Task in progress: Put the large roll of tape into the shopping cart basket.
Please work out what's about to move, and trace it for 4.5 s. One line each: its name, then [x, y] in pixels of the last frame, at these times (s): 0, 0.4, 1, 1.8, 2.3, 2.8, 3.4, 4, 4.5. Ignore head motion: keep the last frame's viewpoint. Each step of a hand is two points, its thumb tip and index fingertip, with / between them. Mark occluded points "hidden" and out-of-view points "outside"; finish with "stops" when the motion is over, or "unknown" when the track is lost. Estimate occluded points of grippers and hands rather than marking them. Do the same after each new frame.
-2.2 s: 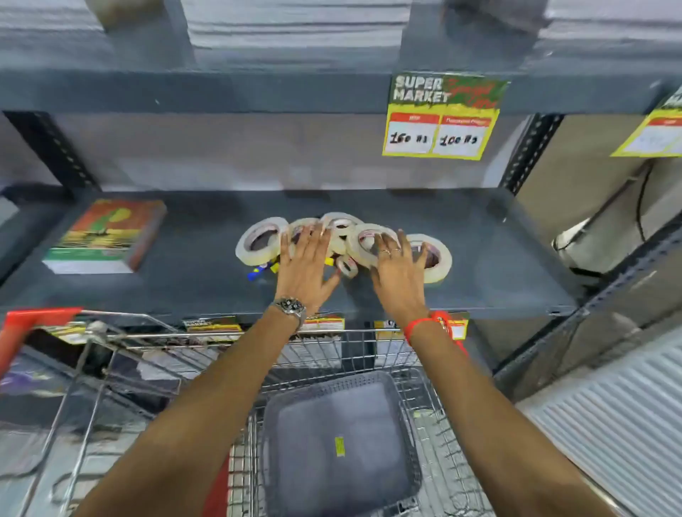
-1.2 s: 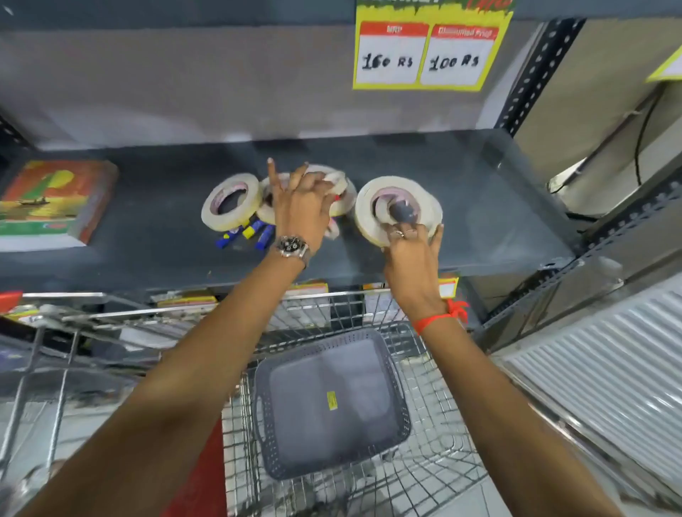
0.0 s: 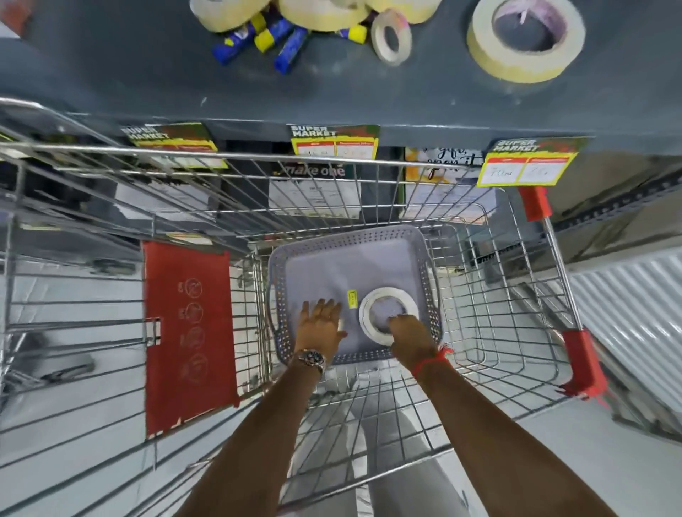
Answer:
large masking tape roll: [525, 34] [525, 34] [524, 32] [398, 292] [382, 312] stops
large masking tape roll: [227, 9] [227, 9] [227, 9] [227, 9] [227, 9] outside outside [242, 199] [307, 306]
large masking tape roll: [407, 6] [407, 6] [407, 6] [407, 6] [407, 6] outside outside [399, 159] [396, 290]
small clear tape roll: [337, 322] [317, 318] stops
small clear tape roll: [391, 37] [391, 37] [407, 50] [329, 304] [313, 320] [292, 342] stops
small clear tape roll: outside outside outside outside outside outside outside [347, 193] [365, 301]
left hand: [344, 326]/[338, 295] [401, 203]/[388, 143] [377, 48]/[402, 26] [325, 311]/[329, 301] [347, 310]/[348, 286] [286, 7]/outside [250, 12]/outside [270, 241]/[264, 219] [317, 363]/[321, 330]
right hand: [398, 331]/[390, 317] [447, 191]/[445, 174] [501, 76]/[498, 61] [382, 315]/[383, 297] [375, 280]/[371, 261] [371, 17]/outside outside [358, 209]/[344, 180] [374, 306]/[375, 292]

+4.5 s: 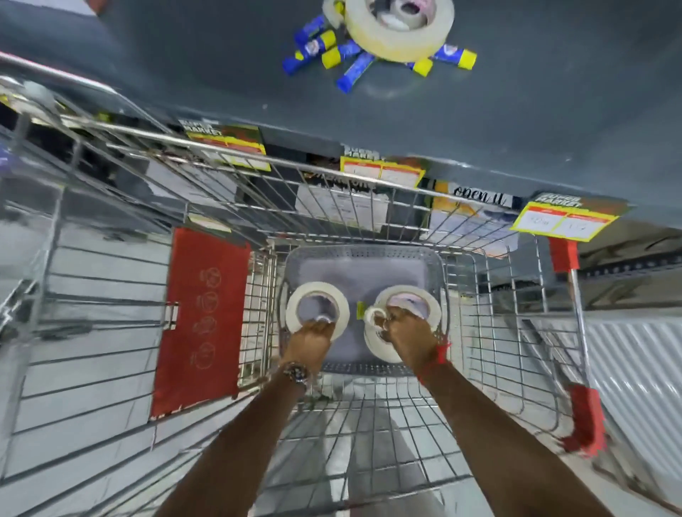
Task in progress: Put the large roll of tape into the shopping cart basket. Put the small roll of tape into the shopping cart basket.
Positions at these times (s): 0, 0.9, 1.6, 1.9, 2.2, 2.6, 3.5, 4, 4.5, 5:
large masking tape roll: [318, 311] [325, 323] stops
large masking tape roll: [399, 21] [399, 21] outside [423, 19] [397, 221] [382, 298] [388, 309] stops
blue and yellow glue stick: [309, 51] [309, 51] [311, 50] [301, 89] [299, 225] [327, 313] [329, 325] stops
pair of blue glue sticks: [350, 64] [350, 64] [350, 64] [350, 64] [350, 64] [350, 64] [350, 64] [372, 49] [350, 100] [322, 162]
pair of blue glue sticks: [444, 59] [444, 59] [444, 59] [444, 59] [444, 59] [444, 59] [444, 59] [413, 55] [404, 65] [390, 188]
left hand: [320, 370]/[329, 338] [347, 148]/[357, 107] [290, 53]/[292, 39] [279, 111]/[278, 90] [291, 241]/[285, 227] [328, 321]/[321, 324] [358, 164]/[357, 118] [376, 57]/[356, 40] [341, 51]/[349, 46] [328, 170]/[317, 133]
right hand: [384, 324]/[387, 309] [419, 125]/[408, 84] [416, 38]/outside [410, 94]/[416, 53] [376, 275]/[382, 254] [373, 330]/[371, 309] [414, 149]/[410, 124] [407, 63]/[417, 38] [397, 86]/[418, 58] [377, 205]/[384, 176]

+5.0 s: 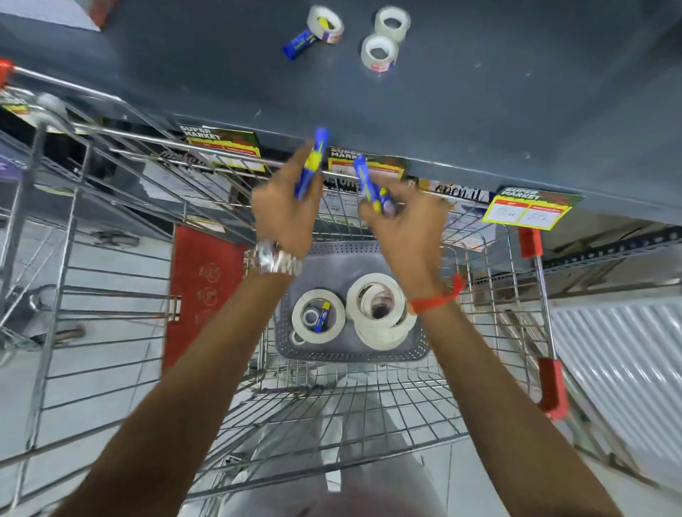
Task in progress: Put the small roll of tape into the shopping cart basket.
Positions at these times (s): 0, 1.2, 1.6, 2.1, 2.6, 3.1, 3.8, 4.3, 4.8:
small tape roll with glue stick: [324, 25] [324, 25] [324, 22] [336, 33] [311, 213] [314, 273] [305, 274] [297, 274] [297, 274]
small clear tape roll: [378, 52] [378, 52] [377, 46] [385, 60] [346, 222] [336, 269] stops
small clear tape roll: [392, 23] [392, 23] [392, 23] [392, 23] [392, 23] [392, 23] [392, 23] [390, 20] [389, 70]
pair of blue glue sticks: [312, 163] [315, 304] stops
pair of blue glue sticks: [372, 185] [339, 307] stops
left hand: [318, 171]/[307, 138] [338, 215]/[349, 198] [318, 39]/outside [318, 38]/[324, 23] [312, 227]/[309, 216] [310, 276]/[312, 265] [340, 198]/[350, 178] [345, 87]/[318, 18] [345, 122]/[316, 67]
right hand: [361, 201]/[367, 175] [370, 210]/[360, 195] [391, 43]/[386, 27] [395, 72]/[391, 68] [341, 237]/[341, 226] [342, 275]/[338, 274] [369, 198]/[365, 184] [404, 41]/[398, 22] [398, 88]/[393, 69]

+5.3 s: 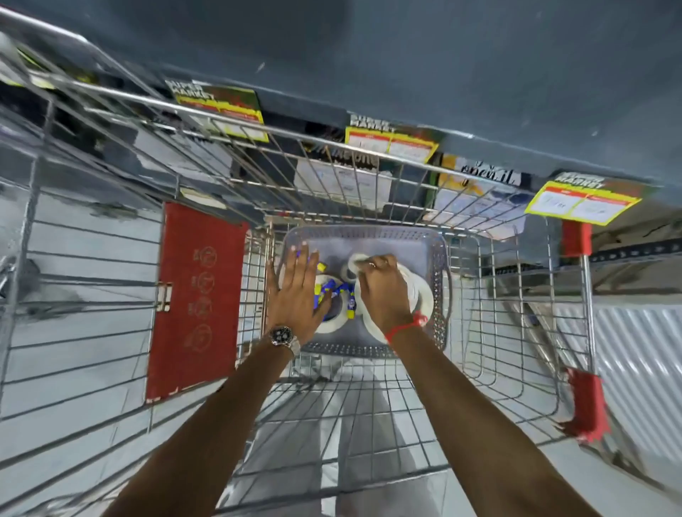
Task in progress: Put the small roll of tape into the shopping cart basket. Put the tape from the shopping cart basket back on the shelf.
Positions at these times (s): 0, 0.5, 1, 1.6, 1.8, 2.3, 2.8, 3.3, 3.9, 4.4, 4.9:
large masking tape roll: [411, 301] [411, 301] [411, 301] [411, 301] [411, 301] [411, 301] [411, 301] [411, 301] [404, 296] [400, 279] outside
large masking tape roll: [392, 291] [392, 291] [387, 288] [384, 288] [383, 287] [560, 100] [624, 87] [618, 101] stops
small clear tape roll: [359, 263] [315, 271] stops
left hand: [332, 290]/[309, 253] [340, 255]/[310, 216] [349, 80]/[316, 11] [343, 81]/[326, 30] [343, 83]/[326, 29] [345, 83]/[324, 29] [343, 82]/[329, 42] [341, 85]/[333, 48] stops
right hand: [367, 280]/[360, 271] [362, 281]/[352, 270] [377, 297]/[380, 285] [368, 311]/[373, 298] [354, 309]/[365, 299] [489, 163]/[517, 136] [573, 125]/[600, 103] [493, 211]/[494, 189] [390, 318]/[388, 301] [375, 323]/[377, 292] [605, 135]/[632, 91]

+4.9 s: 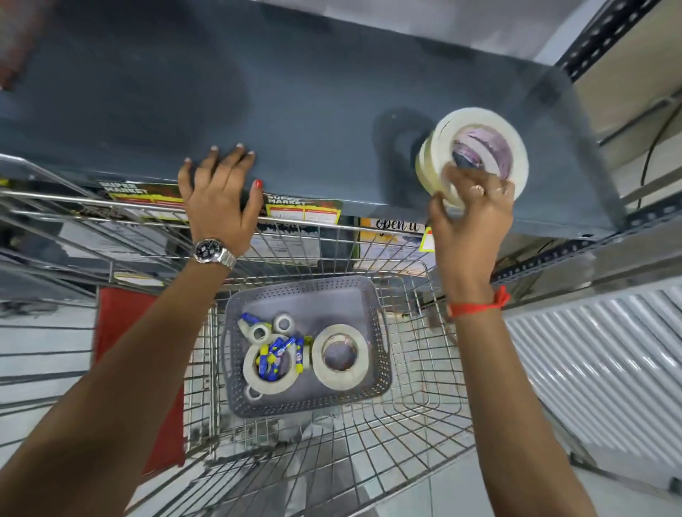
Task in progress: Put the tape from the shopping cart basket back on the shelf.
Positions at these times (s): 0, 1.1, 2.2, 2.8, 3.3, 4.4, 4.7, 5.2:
large masking tape roll: [340, 362] [340, 362] [340, 362] [340, 362] [340, 359] [479, 150] [484, 147] [484, 144]
large masking tape roll: [340, 354] [339, 349] [489, 114] [468, 153] stops
large masking tape roll: [480, 156] [458, 162] stops
right hand: [440, 197]/[447, 169] [332, 377]/[329, 363] [458, 166]/[463, 137] [412, 216]/[421, 197] [322, 390]/[333, 364] [432, 192]/[449, 166] [453, 168]/[462, 142] [418, 178]/[448, 144]

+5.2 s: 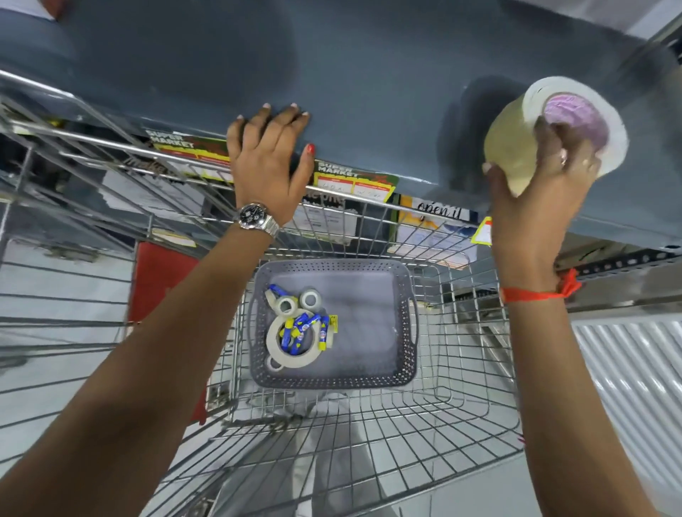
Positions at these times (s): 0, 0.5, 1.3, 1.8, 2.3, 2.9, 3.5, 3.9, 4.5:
large masking tape roll: [294, 339] [292, 338] [286, 339] [405, 240] [617, 99] [591, 113] hidden hidden hidden
small tape roll with glue stick: [274, 296] [274, 296] [274, 296] [274, 296] [274, 296] [274, 296] [276, 307] [277, 311] [283, 296]
left hand: [307, 139]/[301, 112] [307, 138]/[302, 114] [309, 140]/[306, 117] [308, 139]/[303, 113] [308, 139]/[303, 113] [309, 141]/[304, 117] [274, 270]/[273, 248] [272, 311]/[260, 306] [282, 314]/[281, 306]
right hand: [495, 159]/[539, 121] [315, 360]/[319, 372] [298, 357]/[299, 353] [395, 289]/[396, 253] [575, 147]/[588, 98] [553, 144]/[569, 114] [347, 287]/[340, 279] [314, 318]/[309, 311] [314, 321]/[308, 309]

